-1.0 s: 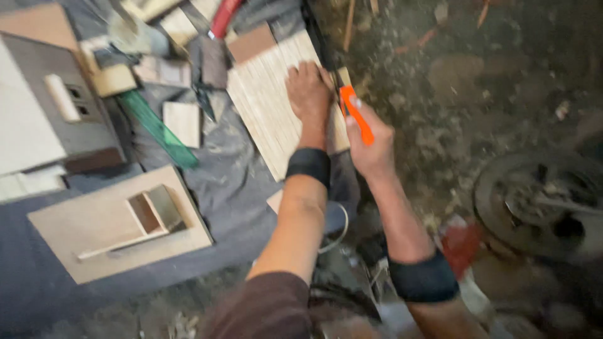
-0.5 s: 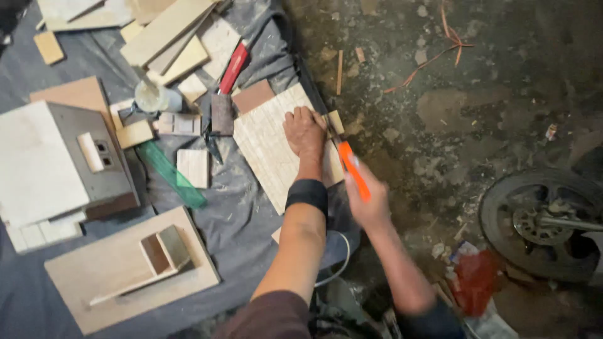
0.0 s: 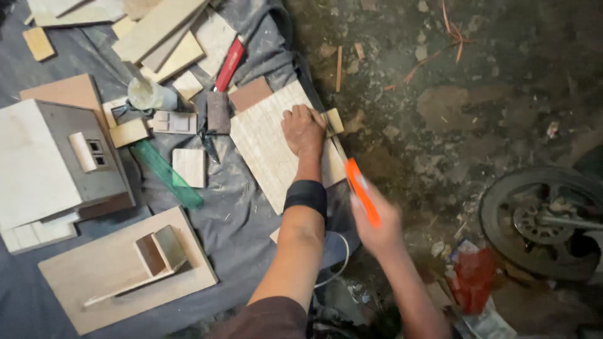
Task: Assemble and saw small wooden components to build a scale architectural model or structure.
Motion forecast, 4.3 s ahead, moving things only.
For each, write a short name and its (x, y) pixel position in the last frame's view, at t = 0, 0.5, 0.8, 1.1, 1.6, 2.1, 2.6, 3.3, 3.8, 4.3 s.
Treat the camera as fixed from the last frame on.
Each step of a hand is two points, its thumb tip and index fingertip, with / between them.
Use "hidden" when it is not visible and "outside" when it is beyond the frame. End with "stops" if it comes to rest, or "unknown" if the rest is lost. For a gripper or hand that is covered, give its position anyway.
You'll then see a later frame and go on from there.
hand saw with orange handle: (351, 164) (360, 185) (340, 143) (352, 171) (345, 144) (342, 137) (343, 140) (354, 166) (432, 206) (485, 238)
small light wooden strip: (332, 121) (331, 123) (328, 118) (333, 129) (334, 120) (329, 117) (332, 119) (334, 127) (320, 123) (314, 134)
left hand: (316, 108)/(312, 110) (311, 110)/(308, 115) (309, 107)/(305, 111) (314, 114)/(308, 116) (313, 114)/(308, 117) (313, 108)/(308, 112) (311, 106)/(307, 109) (314, 112)/(309, 116) (310, 109)/(307, 116) (320, 148)/(311, 118)
right hand: (356, 198)/(360, 177) (369, 219)/(372, 196) (349, 174)/(351, 154) (360, 202)/(363, 183) (353, 177)/(356, 160) (347, 163)/(349, 144) (350, 167)/(352, 148) (365, 195)/(367, 178) (447, 239)/(447, 221) (500, 259)/(496, 243)

